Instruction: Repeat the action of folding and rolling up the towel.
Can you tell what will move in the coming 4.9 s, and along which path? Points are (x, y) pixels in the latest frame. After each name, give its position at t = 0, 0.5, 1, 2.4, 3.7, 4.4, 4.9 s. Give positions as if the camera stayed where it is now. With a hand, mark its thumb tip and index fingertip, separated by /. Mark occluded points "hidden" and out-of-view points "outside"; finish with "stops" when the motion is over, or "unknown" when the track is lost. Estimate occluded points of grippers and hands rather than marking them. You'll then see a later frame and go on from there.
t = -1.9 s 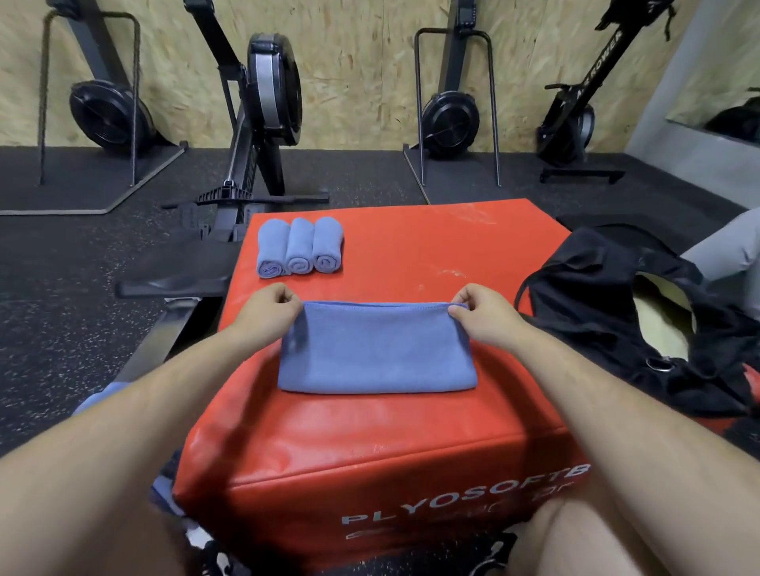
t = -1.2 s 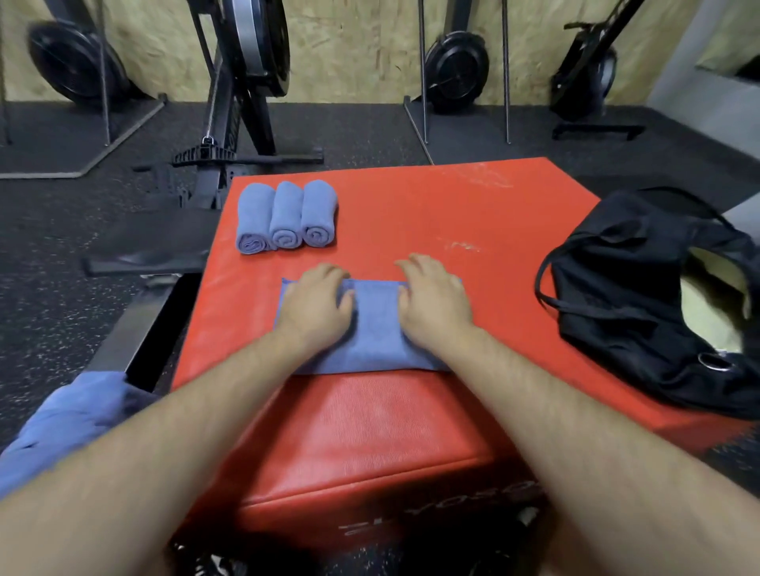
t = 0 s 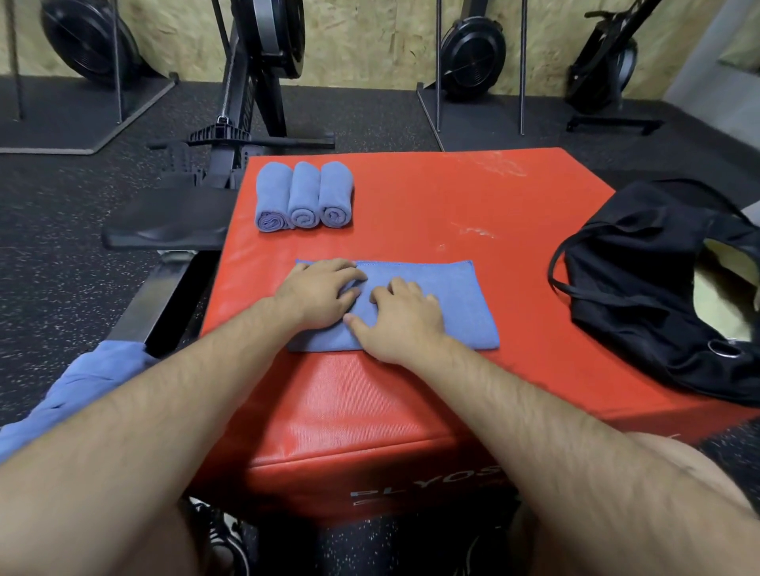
blue towel: (392, 304) (395, 306) (394, 305) (392, 312) (395, 310) (398, 306) (401, 289)
left hand: (357, 289)/(364, 276) (368, 338)/(361, 327) (346, 383)/(347, 355) (342, 336)/(346, 331) (351, 330)/(357, 305) (373, 325)/(369, 293) (380, 285)/(388, 273)
right hand: (355, 314)/(378, 302) (428, 327)/(419, 321) (438, 371)/(433, 365) (453, 348)/(441, 338) (440, 340)/(434, 317) (428, 328)/(425, 298) (427, 285)/(414, 273)

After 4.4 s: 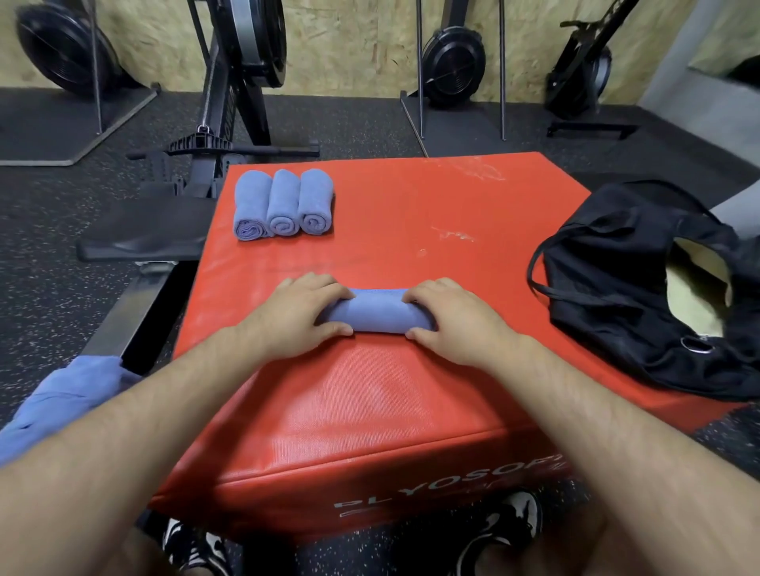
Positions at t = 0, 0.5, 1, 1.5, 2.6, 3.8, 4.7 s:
blue towel: (378, 311) (380, 295) (369, 265) (352, 207) (340, 170) (346, 193) (345, 199)
left hand: (353, 331)/(350, 299) (359, 290)/(368, 278) (348, 280)/(342, 244) (308, 209)/(302, 196) (328, 210)/(328, 169) (314, 213)/(311, 199) (28, 386)/(26, 346)
right hand: (409, 333)/(405, 302) (406, 290)/(394, 277) (395, 277)/(398, 243) (392, 217)/(402, 203) (334, 204)/(362, 195) (328, 207)/(355, 196) (40, 388)/(39, 355)

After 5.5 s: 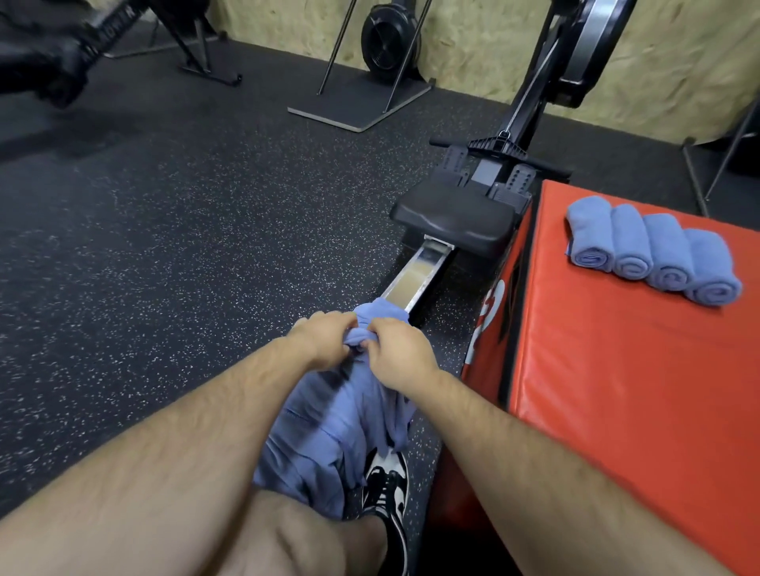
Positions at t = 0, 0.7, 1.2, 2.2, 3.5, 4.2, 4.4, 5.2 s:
blue towel: (356, 386) (535, 268) outside (748, 421) outside outside outside outside
left hand: (349, 343)/(349, 335) (496, 224)/(522, 207) outside outside outside outside outside outside
right hand: (370, 338)/(374, 343) (627, 187)/(608, 165) outside outside outside unknown

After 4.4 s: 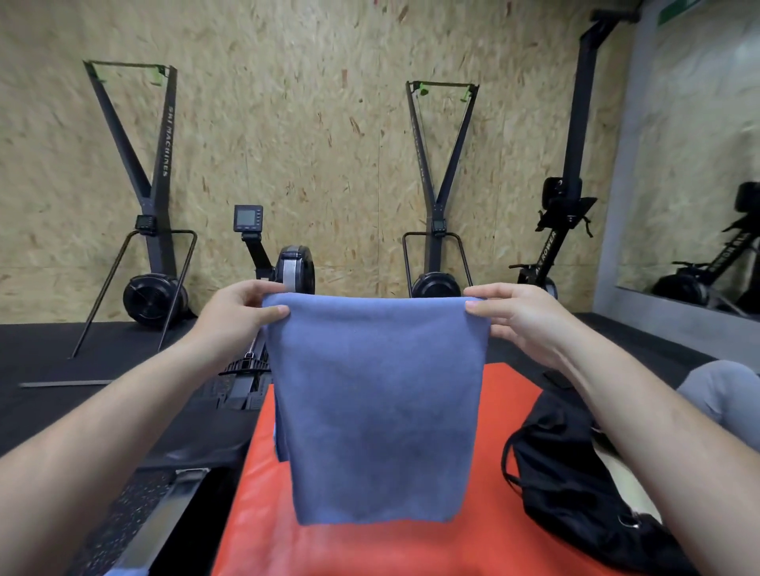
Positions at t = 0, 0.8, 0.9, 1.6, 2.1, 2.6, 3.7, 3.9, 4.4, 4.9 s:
blue towel: (378, 404) (379, 375) (379, 389) (381, 506) (377, 517) (378, 562) (379, 562) (380, 560) (381, 560) (381, 531)
left hand: (286, 309)/(285, 287) (302, 332)/(307, 334) (302, 360)/(307, 365) (334, 494)/(327, 507) (364, 527)/(357, 498) (349, 494)/(346, 476) (328, 461)/(320, 466) (331, 452)/(323, 458) (334, 458)/(328, 460) (330, 431)/(320, 432)
right hand: (467, 309)/(464, 295) (455, 341)/(449, 340) (457, 372)/(453, 373) (445, 501)/(445, 506) (392, 530)/(399, 496) (406, 493)/(409, 481) (437, 458)/(445, 464) (438, 456)/(445, 459) (438, 455)/(442, 456) (442, 438)/(444, 436)

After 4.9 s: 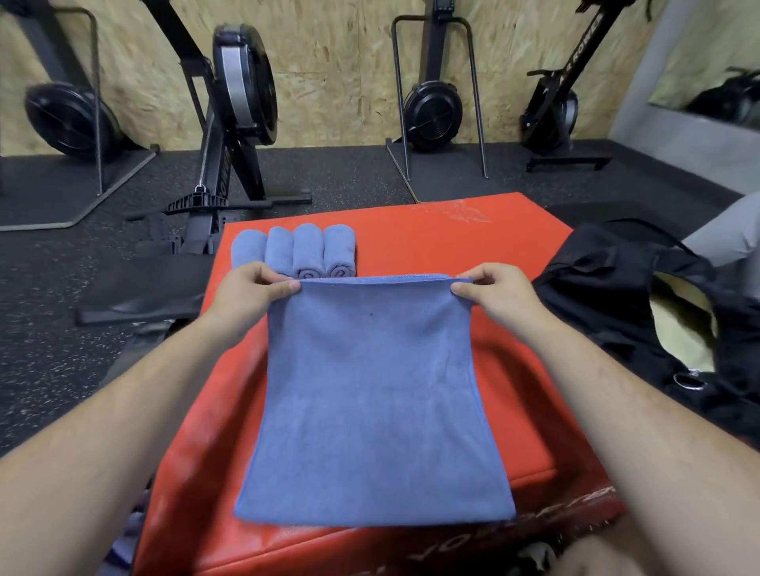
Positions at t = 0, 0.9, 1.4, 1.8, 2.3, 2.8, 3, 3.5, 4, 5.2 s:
blue towel: (373, 398) (361, 330) (333, 244) (346, 357) (342, 236) (360, 385) (363, 424) (362, 392) (363, 386) (359, 377)
left hand: (299, 285)/(285, 286) (194, 158)/(183, 169) (45, 30)/(51, 63) (133, 107)/(131, 137) (180, 166)/(184, 181) (247, 399)/(240, 412) (244, 412)/(233, 419) (273, 350)/(267, 361) (272, 336)/(271, 343) (324, 362)/(315, 333)
right hand: (455, 289)/(457, 288) (525, 168)/(518, 164) (578, 85)/(558, 97) (532, 145)/(521, 150) (499, 178)/(490, 177) (486, 396)/(485, 399) (490, 404)/(486, 406) (453, 347)/(449, 350) (448, 335)/(447, 338) (393, 356)/(403, 328)

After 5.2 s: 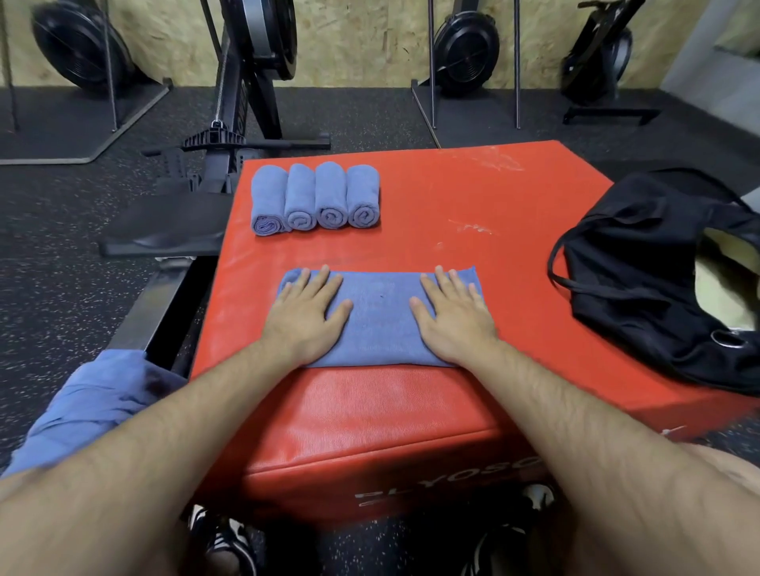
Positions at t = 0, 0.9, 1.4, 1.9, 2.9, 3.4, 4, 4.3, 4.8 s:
blue towel: (380, 318) (389, 313) (404, 314) (405, 321) (406, 310) (407, 311) (409, 313) (410, 310) (409, 321)
left hand: (346, 302)/(337, 273) (359, 299)/(364, 281) (378, 345)/(367, 327) (365, 407)/(366, 384) (354, 357)/(367, 357) (363, 378)/(372, 363) (359, 339)/(363, 339) (370, 359)/(369, 337) (362, 336)/(363, 332)
right hand: (416, 300)/(426, 273) (355, 321)/(375, 300) (436, 314)/(430, 299) (450, 406)/(440, 380) (465, 358)/(449, 354) (474, 377)/(460, 360) (471, 349)/(458, 346) (465, 370)/(455, 348) (472, 349)/(454, 342)

